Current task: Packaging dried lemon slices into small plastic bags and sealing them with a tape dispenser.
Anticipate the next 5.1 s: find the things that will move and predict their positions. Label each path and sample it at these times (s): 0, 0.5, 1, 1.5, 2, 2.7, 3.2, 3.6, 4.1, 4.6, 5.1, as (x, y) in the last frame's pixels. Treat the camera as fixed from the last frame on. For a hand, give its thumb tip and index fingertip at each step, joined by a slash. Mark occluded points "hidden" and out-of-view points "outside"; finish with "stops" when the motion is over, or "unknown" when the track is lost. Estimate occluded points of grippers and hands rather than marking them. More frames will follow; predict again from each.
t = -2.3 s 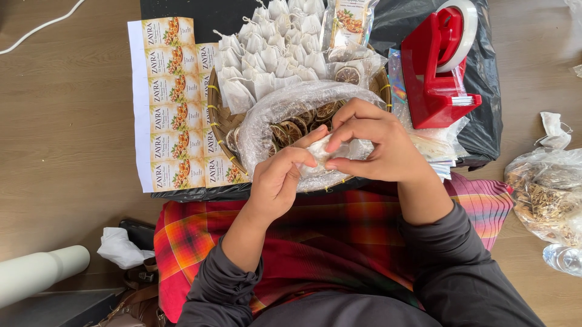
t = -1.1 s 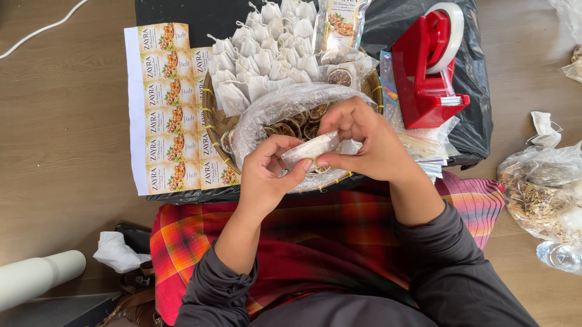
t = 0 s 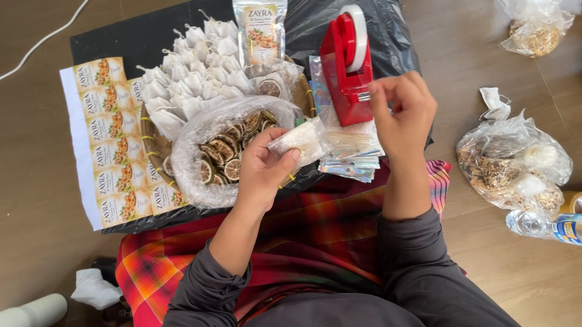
small clear packet with tea bag and lemon slice: (300, 143) (334, 118) (337, 115) (336, 116) (337, 117) (299, 139) (264, 142) (259, 145) (250, 148) (252, 150) (244, 148)
piece of clear tape: hidden hidden hidden (369, 75) (373, 96) (373, 103) (372, 104) (373, 105) (372, 106) (373, 106) (378, 108)
left hand: (296, 151)/(292, 136) (330, 121)/(332, 108) (333, 118)/(336, 106) (332, 119)/(335, 106) (333, 120)/(336, 106) (291, 144)/(298, 124) (254, 154)/(256, 141) (250, 156)/(251, 142) (241, 160)/(241, 145) (242, 160)/(241, 145) (235, 157)/(231, 144)
right hand: (373, 82)/(373, 84) (372, 78)/(371, 80) (373, 76)/(368, 79) (382, 83)/(373, 88) (375, 102)/(373, 107) (372, 106)/(374, 112) (373, 104)/(371, 112) (374, 105)/(373, 114) (373, 108)/(373, 116) (374, 109)/(373, 118) (381, 108)/(378, 112)

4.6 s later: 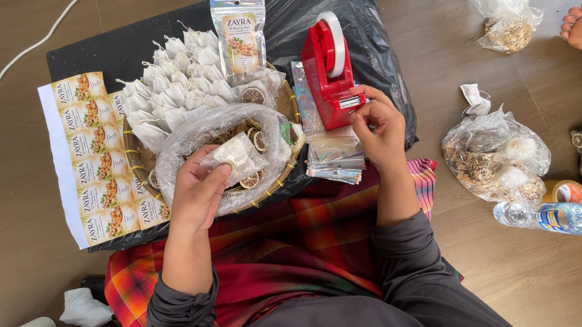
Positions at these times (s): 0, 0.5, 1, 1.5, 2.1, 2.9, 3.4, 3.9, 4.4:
small clear packet with tea bag and lemon slice: (236, 159) (227, 158) (227, 162) (214, 167) (226, 169) stops
piece of clear tape: (353, 110) (358, 113) (248, 158) (214, 169) hidden hidden hidden hidden hidden
left hand: (226, 170)/(225, 155) (218, 168)/(214, 155) (223, 168)/(217, 155) (225, 168)/(222, 153) (224, 170)/(228, 155) (229, 172)/(231, 156) (231, 173)/(232, 157) (227, 173)/(228, 157) (213, 173)/(217, 157)
right hand: (355, 113)/(353, 122) (360, 112)/(358, 116) (255, 155)/(249, 158) (222, 166)/(218, 167) (238, 173)/(234, 162) (240, 173)/(240, 164) (246, 173)/(238, 159) (246, 172)/(238, 149) (232, 163)/(231, 128)

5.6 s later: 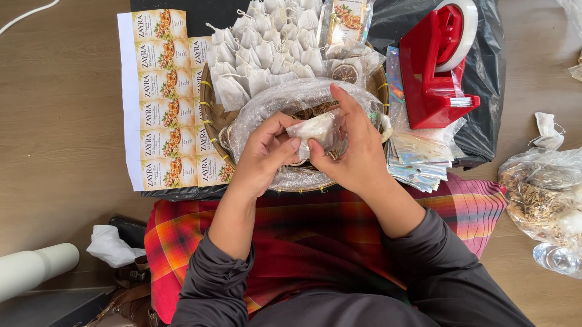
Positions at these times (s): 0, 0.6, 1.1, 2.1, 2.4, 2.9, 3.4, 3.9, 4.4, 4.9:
small clear packet with tea bag and lemon slice: (316, 134) (314, 136) (312, 137) (318, 124) (318, 135) (329, 141) (364, 63) (353, 74) stops
left hand: (296, 139)/(297, 133) (301, 138)/(304, 134) (294, 140)/(298, 132) (327, 156)/(319, 129) (304, 151)/(277, 110) (310, 156)/(305, 130) (260, 120)/(247, 96) (272, 124)/(260, 97) (273, 124)/(262, 96) (270, 131)/(256, 95)
right hand: (313, 140)/(336, 87) (307, 142)/(330, 82) (330, 140)/(326, 93) (326, 141)/(319, 113) (329, 140)/(324, 132) (336, 147)/(331, 122) (374, 75)/(376, 48) (359, 87)/(361, 53) (358, 92)/(353, 51) (357, 90)/(351, 55)

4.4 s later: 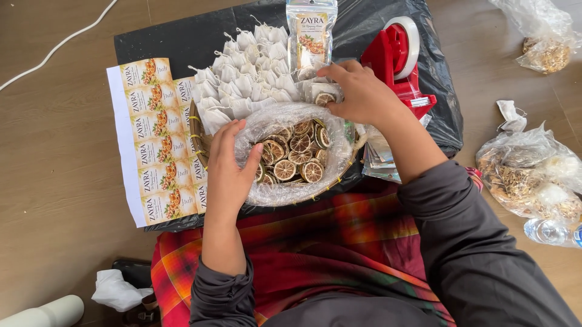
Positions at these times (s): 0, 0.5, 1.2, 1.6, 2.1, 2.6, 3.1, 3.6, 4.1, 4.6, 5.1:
sheet of ZAYRA labels: (158, 144) (158, 144) (158, 144) (159, 144) (148, 154) (138, 165) (262, 154) (278, 144) (283, 119) (258, 128) (255, 137)
left hand: (258, 146)/(245, 123) (256, 152)/(239, 123) (155, 169)/(123, 159) (146, 184)/(112, 174) (134, 194)/(118, 165) (87, 251)/(54, 251) (188, 211)/(183, 192) (194, 178)/(179, 152) (126, 188)/(161, 134) (196, 177)/(165, 150) (194, 177)/(164, 157)
right hand: (330, 107)/(320, 74) (328, 106)/(318, 77) (241, 210)/(236, 204) (231, 209)/(229, 206) (226, 214)/(223, 200) (241, 212)/(236, 184) (351, 150)/(320, 116) (336, 156)/(341, 134) (342, 143)/(353, 125) (349, 153)/(346, 128) (378, 138)/(374, 132)

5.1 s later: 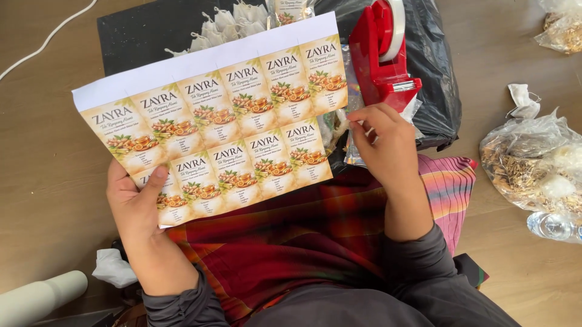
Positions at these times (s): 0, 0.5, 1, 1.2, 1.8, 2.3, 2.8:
sheet of ZAYRA labels: (227, 123) (229, 116) (227, 118) (226, 119) (225, 117) (226, 116) (218, 112)
scissors with black and green handles: hidden hidden (343, 119) (347, 122) (351, 111) (351, 104) (357, 106)
right hand: (355, 124)/(350, 118) (329, 141)/(331, 116) (340, 128)/(346, 110) (343, 134)/(348, 113) (351, 133)/(361, 102) (350, 136)/(349, 95) (332, 138)/(339, 110)

